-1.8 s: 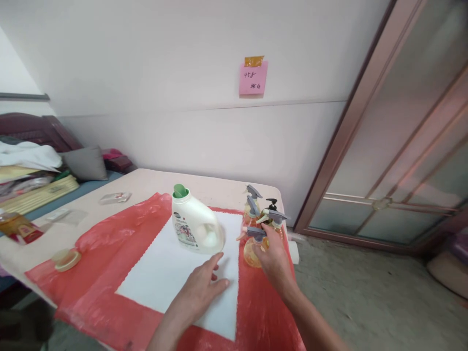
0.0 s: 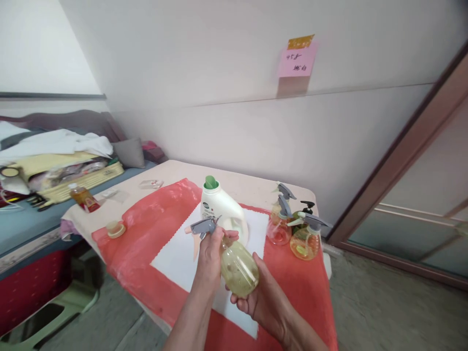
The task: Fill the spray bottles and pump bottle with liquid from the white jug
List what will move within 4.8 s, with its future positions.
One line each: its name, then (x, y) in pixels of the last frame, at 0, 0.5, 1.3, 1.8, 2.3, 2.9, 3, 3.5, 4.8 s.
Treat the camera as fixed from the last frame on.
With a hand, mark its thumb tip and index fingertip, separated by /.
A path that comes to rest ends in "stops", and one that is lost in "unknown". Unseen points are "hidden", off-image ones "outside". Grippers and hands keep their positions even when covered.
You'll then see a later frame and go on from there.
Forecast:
smooth yellow spray bottle: (239, 269) (235, 265) (231, 263) (250, 236) (235, 183) (223, 171) (219, 168) (213, 165) (244, 241)
grey spray head with peach trigger: (204, 227) (200, 227) (177, 229) (144, 239) (147, 237) (146, 237) (146, 237) (145, 238) (152, 237)
left hand: (219, 227)/(229, 235) (214, 226)/(225, 232) (192, 219)/(201, 226) (153, 226)/(169, 227) (159, 222)/(171, 227) (159, 223)/(171, 226) (158, 223)/(170, 226) (156, 223)/(168, 227) (163, 223)/(176, 227)
right hand: (249, 252)/(229, 266) (246, 264)/(239, 253) (246, 278)/(245, 252) (266, 240)/(259, 225) (240, 181)/(243, 171) (219, 173)/(228, 152) (214, 167)/(224, 148) (206, 162)/(217, 141) (259, 241)/(255, 224)

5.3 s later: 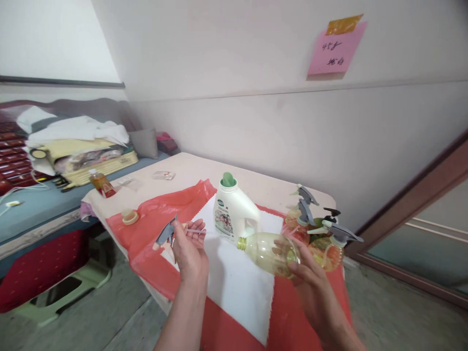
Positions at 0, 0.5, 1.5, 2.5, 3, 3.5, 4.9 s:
smooth yellow spray bottle: (269, 253) (276, 248) (254, 262) (192, 235) hidden hidden (194, 245)
grey spray head with peach trigger: (166, 234) (178, 233) (209, 229) (180, 215) hidden hidden (186, 227)
ribbed yellow spray bottle: (328, 253) (328, 253) (328, 253) (328, 253) (327, 253) (336, 258) (248, 262)
left hand: (176, 221)/(190, 224) (189, 220)/(203, 225) (227, 225)/(237, 232) (190, 213)/(185, 218) unknown
right hand: (290, 257)/(285, 237) (293, 258)/(291, 238) (270, 264)/(262, 253) (301, 253)/(292, 254) (326, 248)/(341, 239) (336, 249)/(346, 244) (262, 276)/(258, 255)

